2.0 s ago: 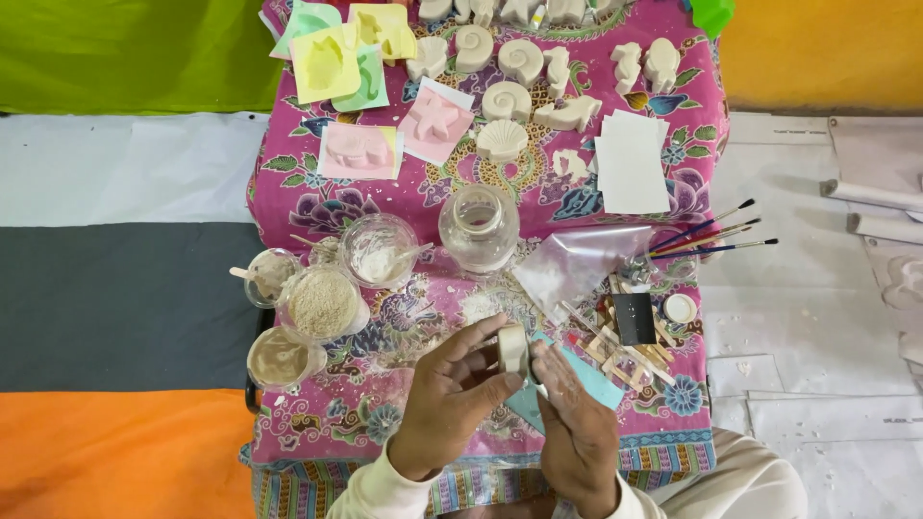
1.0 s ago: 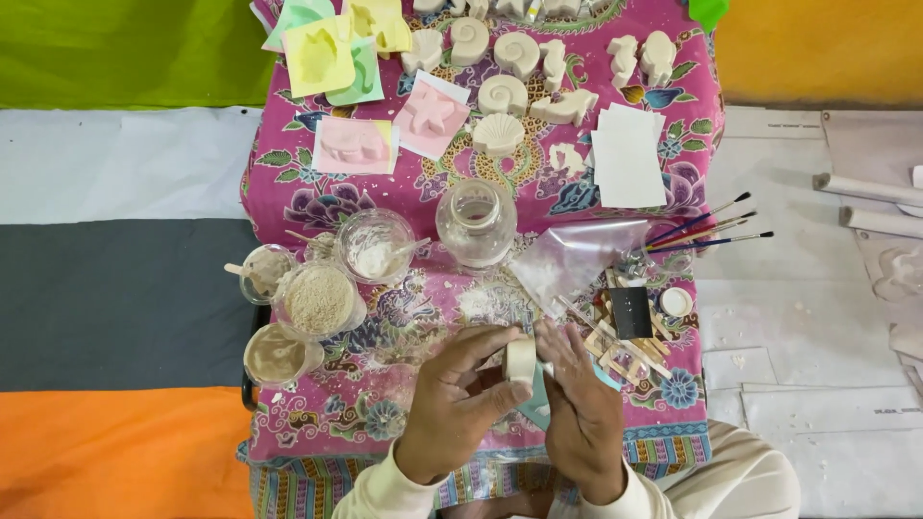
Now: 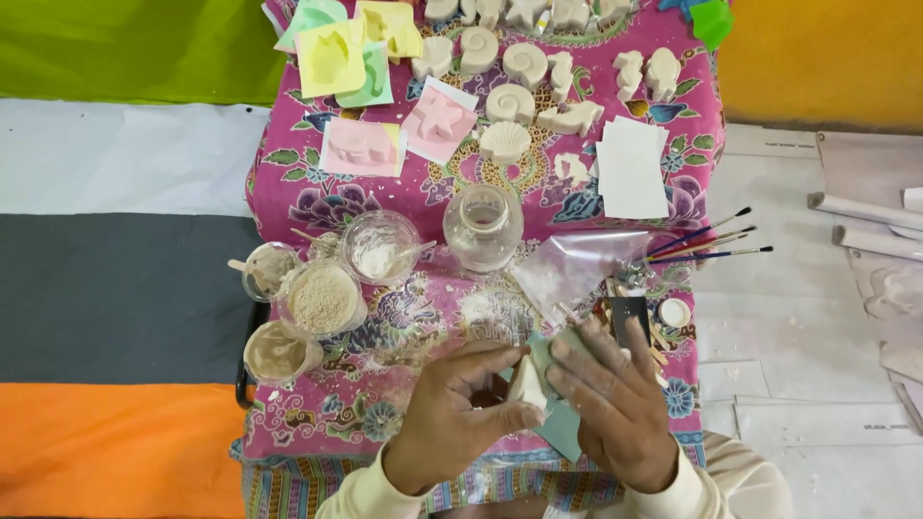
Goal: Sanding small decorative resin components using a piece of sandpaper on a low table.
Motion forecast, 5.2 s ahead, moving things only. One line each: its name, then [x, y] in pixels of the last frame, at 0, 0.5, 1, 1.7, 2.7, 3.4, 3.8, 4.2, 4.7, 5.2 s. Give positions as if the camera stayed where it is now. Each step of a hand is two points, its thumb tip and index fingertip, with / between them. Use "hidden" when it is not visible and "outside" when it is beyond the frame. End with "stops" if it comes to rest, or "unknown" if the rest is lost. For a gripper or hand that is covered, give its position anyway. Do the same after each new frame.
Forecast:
cream fish-shaped resin cast: [526, 386] [531, 384] [529, 374] [529, 386] [493, 343] [491, 341] [491, 347] [494, 340] [494, 320] [495, 321]
small grey-green sandpaper piece: [555, 360] [578, 336] [605, 322] [561, 358] [566, 334] [542, 345] [513, 345] [562, 323] [561, 354] [550, 339]
left hand: [543, 419]/[539, 356] [541, 415]/[539, 357] [526, 405]/[531, 353] [527, 410]/[535, 366] [466, 335]/[482, 296] [477, 320]/[496, 307] [482, 317]/[495, 311] [479, 321]/[489, 304] [474, 330]/[474, 279] [479, 339]/[475, 281]
right hand: [571, 390]/[546, 372] [589, 376]/[558, 354] [613, 360]/[599, 331] [563, 395]/[545, 382] [577, 349]/[582, 302] [513, 366]/[524, 336] [506, 358]/[505, 356] [558, 337]/[550, 340] [553, 363]/[559, 367] [546, 349]/[558, 317]

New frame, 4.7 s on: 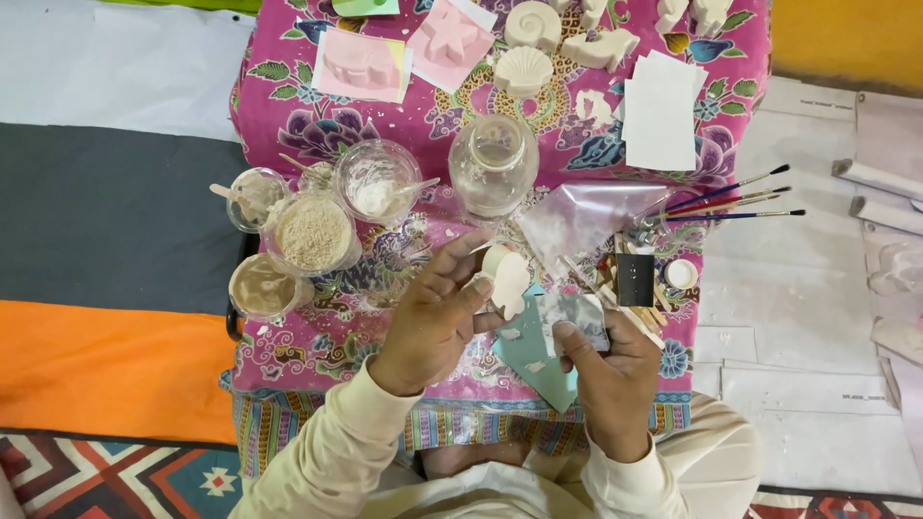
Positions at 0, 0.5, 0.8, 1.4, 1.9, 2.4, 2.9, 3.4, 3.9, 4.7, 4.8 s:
cream fish-shaped resin cast: [506, 280] [507, 281] [488, 279] [474, 284] [484, 292] [482, 288] [475, 297] [477, 299] [480, 311] [498, 325] [499, 329]
small grey-green sandpaper piece: [573, 321] [562, 305] [571, 323] [566, 326] [566, 327] [566, 327] [566, 328] [566, 328] [574, 331] [573, 327] [571, 337]
left hand: [483, 289]/[488, 232] [488, 299]/[488, 234] [462, 280]/[475, 228] [468, 307]/[470, 234] [475, 314]/[486, 238] [460, 301]/[493, 252] [443, 275]/[502, 283] [446, 278]/[502, 280] [461, 307]/[505, 273] [483, 311]/[513, 317] [487, 314]/[512, 330]
right hand: [563, 331]/[569, 335] [558, 315]/[572, 282] [570, 332]/[574, 300] [567, 333]/[567, 310] [568, 335]/[568, 316] [568, 334]/[571, 321] [567, 336]/[570, 321] [568, 337]/[572, 324] [575, 335]/[579, 321] [570, 339]/[569, 317] [579, 360]/[568, 328]

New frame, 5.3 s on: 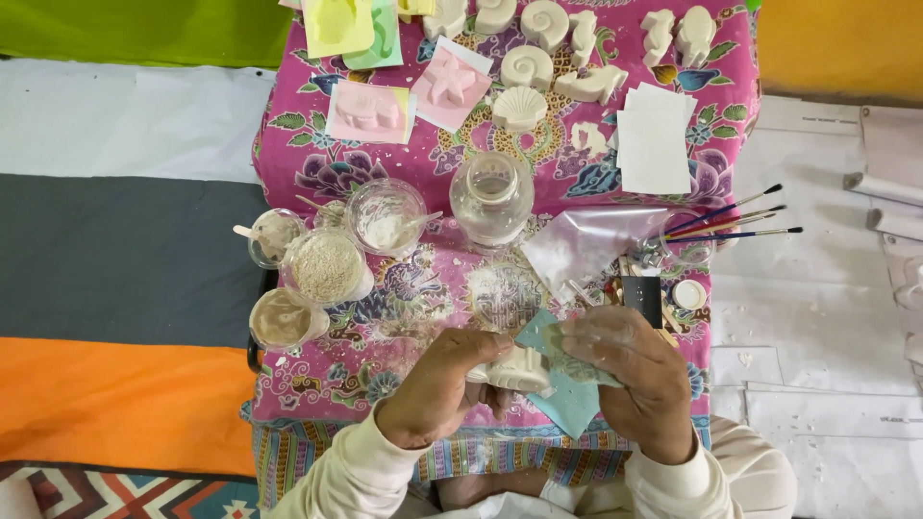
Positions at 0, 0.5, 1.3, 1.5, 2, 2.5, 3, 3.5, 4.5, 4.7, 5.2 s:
cream fish-shaped resin cast: [512, 369] [509, 374] [506, 377] [512, 373] [524, 348] [534, 353] [528, 359] [532, 359] [527, 352] [521, 343] [513, 347]
small grey-green sandpaper piece: [577, 358] [565, 364] [567, 378] [601, 325] [616, 334] [583, 361] [571, 355] [591, 326] [630, 360] [621, 358] [603, 340]
left hand: [503, 343]/[525, 369] [500, 347]/[515, 371] [500, 354]/[519, 373] [497, 354]/[528, 359] [504, 357]/[531, 323] [512, 353]/[511, 354] [521, 365]/[514, 356] [537, 384]/[519, 360] [500, 345]/[516, 333] [494, 332]/[522, 329] [528, 377]/[513, 335]
right hand: [577, 361]/[564, 347] [577, 375]/[549, 353] [592, 393]/[553, 373] [621, 344]/[591, 302] [609, 342]/[612, 324] [571, 374]/[560, 336] [575, 376]/[554, 331] [604, 355]/[581, 315] [635, 373]/[635, 349] [613, 372]/[633, 330] [613, 343]/[605, 316]

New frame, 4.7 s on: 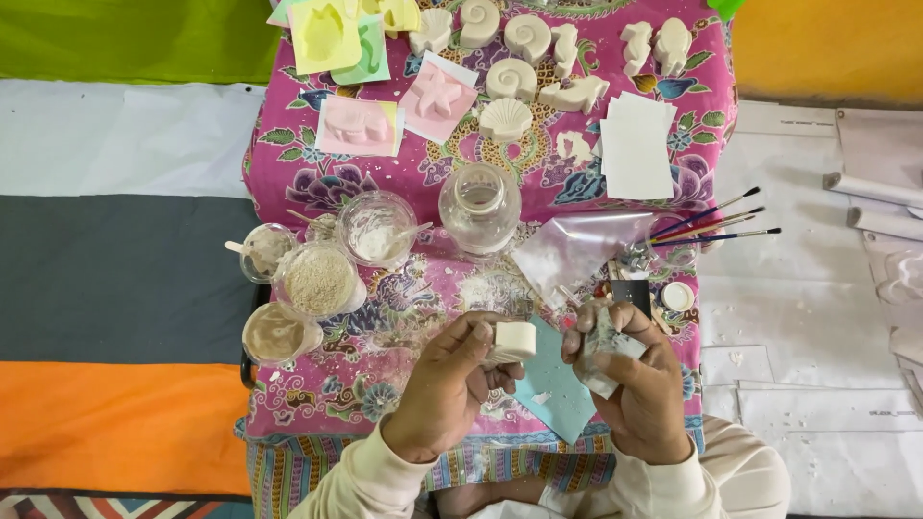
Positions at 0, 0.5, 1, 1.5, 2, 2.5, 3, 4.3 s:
cream fish-shaped resin cast: [509, 342] [501, 345] [493, 347] [496, 341] [496, 349] [499, 354] [509, 360] [505, 325]
small grey-green sandpaper piece: [606, 352] [589, 335] [583, 334] [576, 362] [573, 369] [569, 387] [579, 347] [574, 363]
left hand: [482, 331]/[509, 328] [517, 375]/[501, 334] [505, 372]/[499, 324] [493, 357]/[487, 313] [505, 374]/[489, 332] [513, 381]/[496, 341] [521, 391]/[500, 356] [516, 352]/[500, 291]
right hand: [598, 366]/[616, 324] [598, 338]/[589, 312] [576, 342]/[569, 345] [553, 362]/[558, 343] [551, 372]/[561, 349] [544, 391]/[549, 364] [572, 355]/[557, 326] [574, 359]/[572, 322]

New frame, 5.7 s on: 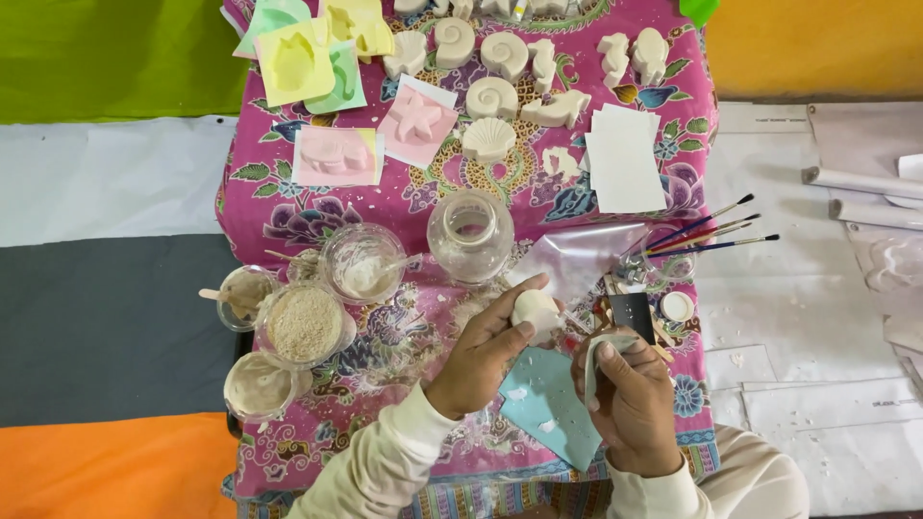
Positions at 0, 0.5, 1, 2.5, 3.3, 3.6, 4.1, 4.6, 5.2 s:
cream fish-shaped resin cast: [535, 313] [533, 326] [524, 321] [541, 338] [533, 341] [530, 342] [526, 335] [540, 330] [537, 327]
small grey-green sandpaper piece: [603, 362] [587, 356] [574, 355] [593, 354] [610, 344] [600, 353] [560, 376] [556, 385] [554, 384]
left hand: [531, 329]/[545, 276] [547, 360]/[539, 302] [545, 358]/[524, 296] [546, 344]/[549, 334] [556, 369]/[531, 327] [552, 378]/[537, 317] [542, 370]/[531, 307] [559, 378]/[544, 298] [564, 377]/[537, 293]
right hand: [606, 347]/[597, 343] [583, 340]/[584, 338] [574, 335]/[569, 332] [572, 335]/[572, 344] [601, 325]/[592, 327] [596, 349]/[620, 298] [568, 360]/[559, 347] [560, 367]/[555, 356] [560, 366]/[555, 354]

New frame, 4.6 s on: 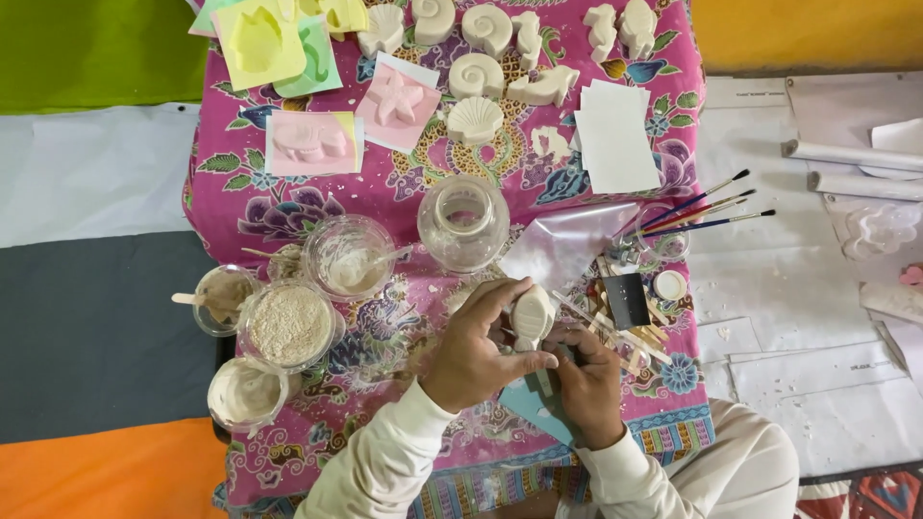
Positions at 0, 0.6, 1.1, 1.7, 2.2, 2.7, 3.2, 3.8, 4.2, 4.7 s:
cream fish-shaped resin cast: [531, 317] [528, 314] [527, 317] [512, 357] [486, 388] [466, 374] [493, 366] [501, 391] [512, 382] [520, 392]
small grey-green sandpaper piece: [547, 371] [545, 370] [553, 339] [569, 314] [573, 357] [570, 380] [563, 368] [544, 380] [526, 396] [538, 396]
left hand: [552, 366]/[534, 284] [557, 365]/[526, 279] [537, 363]/[530, 280] [535, 395]/[522, 317] [506, 412]/[482, 362] [449, 389]/[468, 346] [480, 392]/[495, 357] [491, 421]/[489, 339] [519, 435]/[498, 345] [544, 435]/[503, 349]
right hand: [551, 352]/[545, 342] [550, 351]/[545, 339] [567, 363]/[563, 312] [582, 328]/[570, 336] [581, 377]/[555, 325] [559, 398]/[559, 391] [564, 389]/[552, 380] [531, 416]/[539, 395] [520, 437]/[519, 405] [537, 421]/[527, 392]

